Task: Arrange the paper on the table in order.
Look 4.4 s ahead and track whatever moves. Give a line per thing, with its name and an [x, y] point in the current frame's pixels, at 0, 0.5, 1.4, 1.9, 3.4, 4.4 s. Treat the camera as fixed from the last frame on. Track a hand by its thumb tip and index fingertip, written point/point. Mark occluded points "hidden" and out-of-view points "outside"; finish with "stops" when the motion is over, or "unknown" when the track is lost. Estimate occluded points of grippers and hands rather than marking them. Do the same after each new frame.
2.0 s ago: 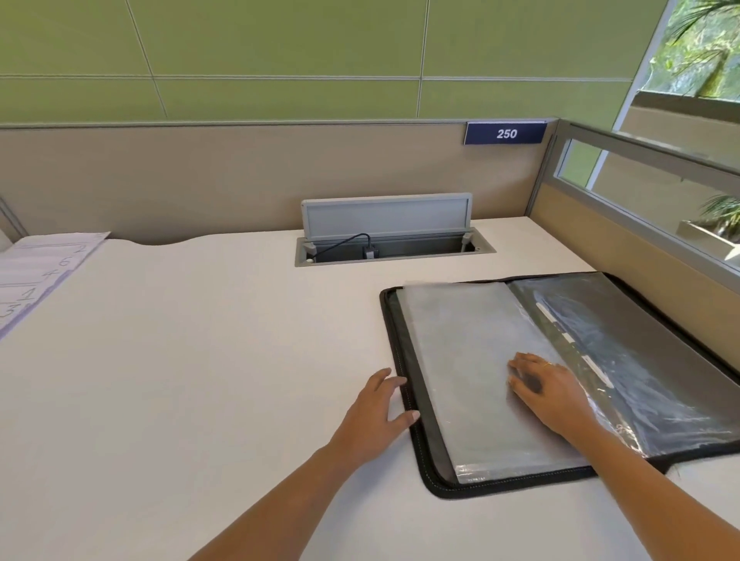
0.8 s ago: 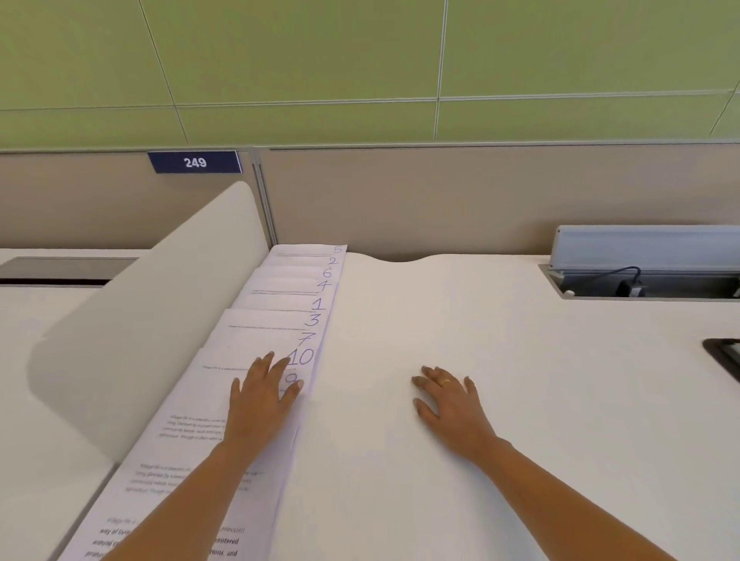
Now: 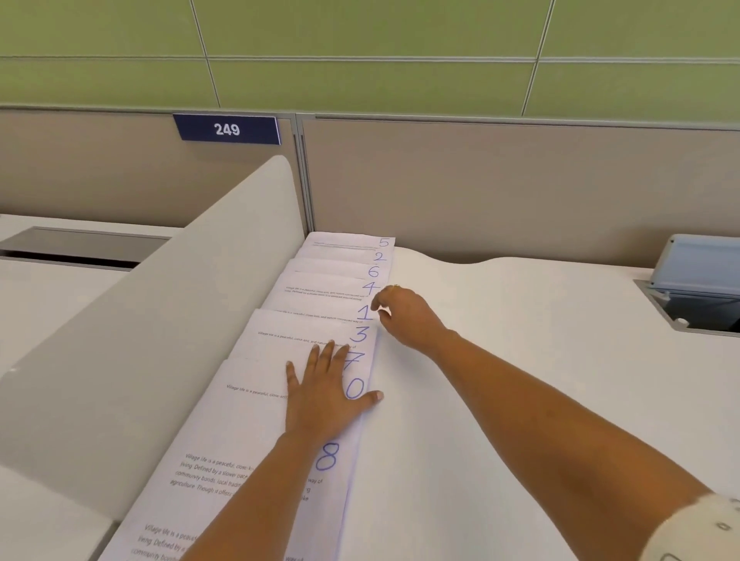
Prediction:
paper sheet numbered 1: [321, 308] [317, 306] [369, 317] [472, 342] [468, 316] [452, 313]
left hand: [386, 388]/[343, 338] [373, 383]/[341, 337] [368, 388]/[340, 339] [372, 388]/[342, 340] [404, 383]/[386, 376] [338, 315]/[321, 293]
right hand: [386, 307]/[375, 303] [362, 303]/[373, 291] [402, 336]/[404, 327] [524, 319]/[526, 317] [455, 352]/[461, 328] [396, 280]/[402, 271]

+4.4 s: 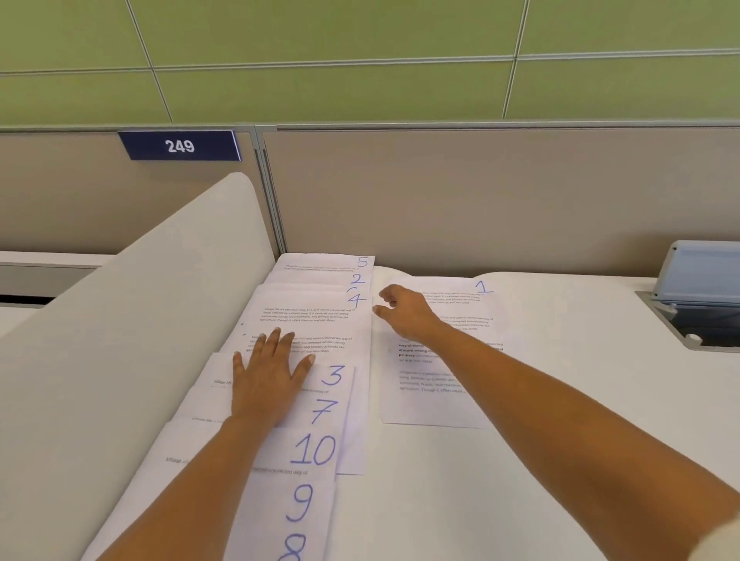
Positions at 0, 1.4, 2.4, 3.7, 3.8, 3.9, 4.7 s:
paper sheet numbered 2: [314, 278] [330, 260] [502, 342] [592, 343] [593, 343] [601, 348] [601, 348]
left hand: [308, 352]/[289, 325] [303, 357]/[287, 329] [304, 357]/[287, 331] [439, 422]/[414, 406] stops
right hand: [373, 307]/[381, 295] [383, 262]/[378, 261] [557, 300]/[556, 301] [595, 386]/[591, 366] [598, 388]/[594, 368] [583, 387]/[581, 373] [577, 397]/[581, 382]

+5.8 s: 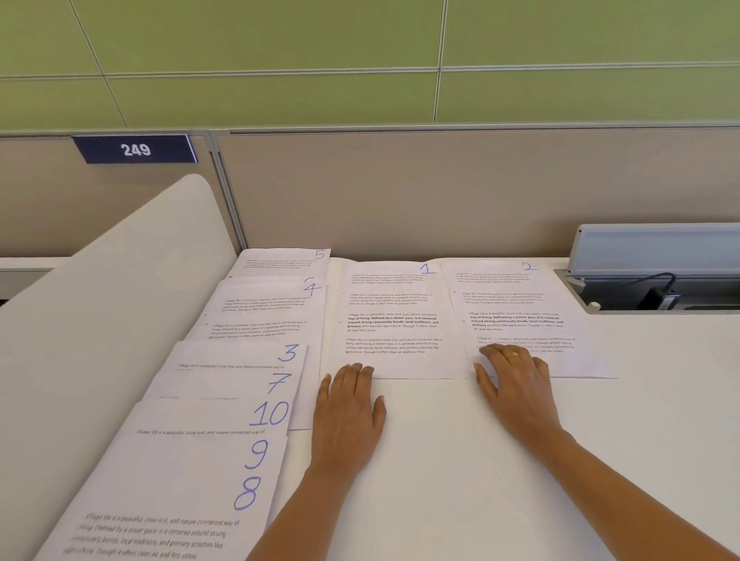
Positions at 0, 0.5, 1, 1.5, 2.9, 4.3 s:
paper sheet numbered 3: [234, 355] [234, 355] [231, 356] [243, 350] [397, 360] [398, 344]
left hand: [377, 399]/[370, 382] [315, 421]/[309, 390] [291, 442]/[250, 392] [266, 454]/[250, 402] [327, 426]/[298, 389] [349, 416]/[334, 427]
right hand: [482, 365]/[486, 359] [401, 424]/[399, 414] [283, 361]/[294, 353] [306, 341]/[300, 354] [460, 346]/[462, 333] [386, 401]/[389, 367]

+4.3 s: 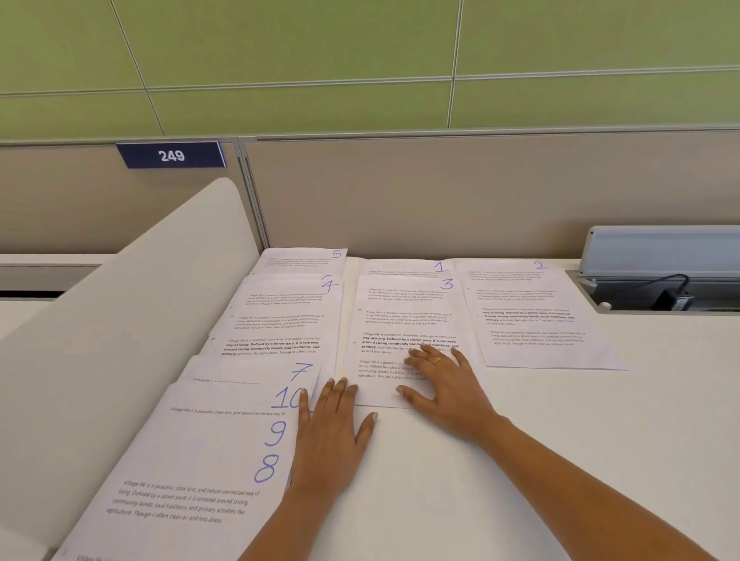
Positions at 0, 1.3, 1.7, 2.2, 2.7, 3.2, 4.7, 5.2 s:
paper sheet numbered 4: [279, 330] [279, 330] [279, 330] [279, 330] [259, 326] [365, 271] [536, 359] [546, 348]
left hand: [364, 400]/[350, 412] [239, 432]/[238, 401] [252, 420]/[247, 392] [251, 424]/[249, 387] [251, 426]/[250, 387] [258, 413]/[250, 387] [438, 409]/[425, 407] [438, 410]/[424, 409]
right hand: [398, 387]/[402, 359] [404, 395]/[405, 399] [351, 393]/[355, 380] [310, 347]/[332, 332] [329, 326]/[332, 314] [435, 293]/[430, 288] [577, 357]/[577, 356] [520, 377]/[531, 356]

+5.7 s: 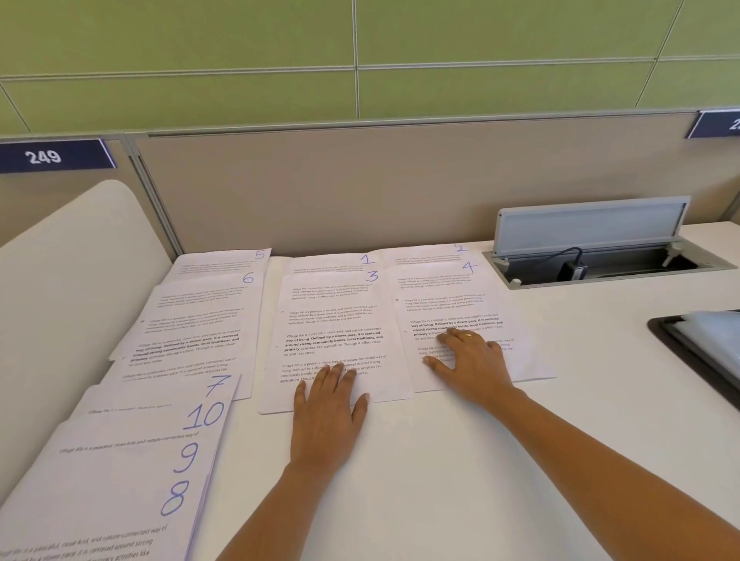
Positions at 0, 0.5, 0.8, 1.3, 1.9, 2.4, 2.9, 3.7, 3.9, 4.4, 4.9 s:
paper sheet numbered 5: [220, 263] [220, 263] [220, 263] [220, 263] [220, 263] [220, 263] [214, 256] [232, 238] [234, 215] [286, 196] [327, 330]
left hand: [365, 394]/[353, 364] [363, 403]/[353, 398] [364, 403]/[355, 394] [257, 403]/[248, 386] [192, 347]/[176, 329] [181, 344]/[166, 324] [179, 343]/[165, 324] [177, 344]/[164, 325] [179, 345]/[166, 326] [214, 312]/[208, 308] [275, 339]/[273, 336]
right hand: [427, 354]/[438, 331] [430, 352]/[434, 339] [403, 372]/[404, 365] [342, 394]/[342, 385] [248, 319]/[255, 302] [235, 279]/[243, 283] [245, 278]/[251, 278] [255, 215]/[254, 222] [259, 184]/[260, 185] [336, 162]/[336, 162] [391, 300]/[398, 294]

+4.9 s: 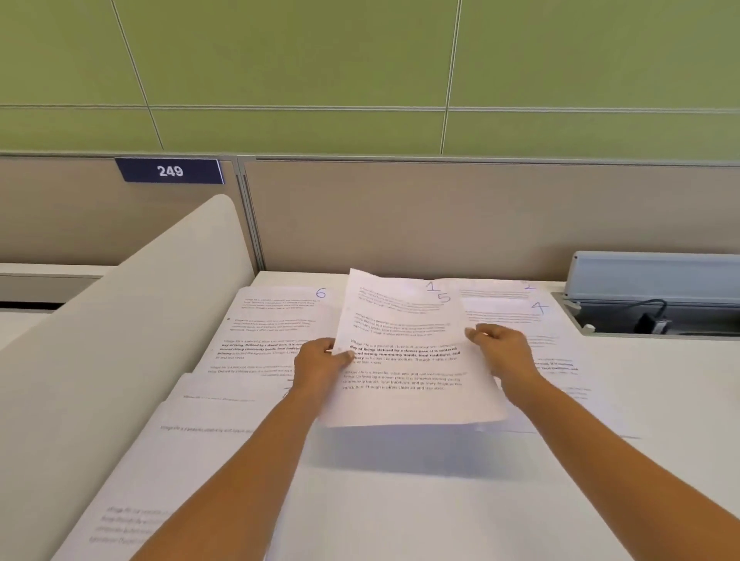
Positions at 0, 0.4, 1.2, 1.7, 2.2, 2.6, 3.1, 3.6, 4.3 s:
paper sheet numbered 5: [405, 353] [413, 391] [409, 401] [405, 407] stops
paper sheet numbered 6: [268, 341] [268, 341] [268, 341] [268, 341] [270, 340] [270, 331] [346, 294] [470, 311] [555, 414]
left hand: [352, 354]/[350, 350] [349, 396]/[337, 371] [315, 409]/[324, 393] [272, 397]/[247, 373] [267, 404]/[243, 377] [264, 402]/[241, 378] [271, 389]/[249, 376] [406, 368]/[401, 365] [392, 434]/[398, 419]
right hand: [466, 331]/[472, 326] [478, 388]/[476, 369] [466, 398]/[474, 386] [336, 378]/[338, 366] [309, 349]/[311, 346] [313, 343]/[311, 347] [401, 285]/[393, 284] [558, 327]/[556, 315] [654, 433]/[650, 417]

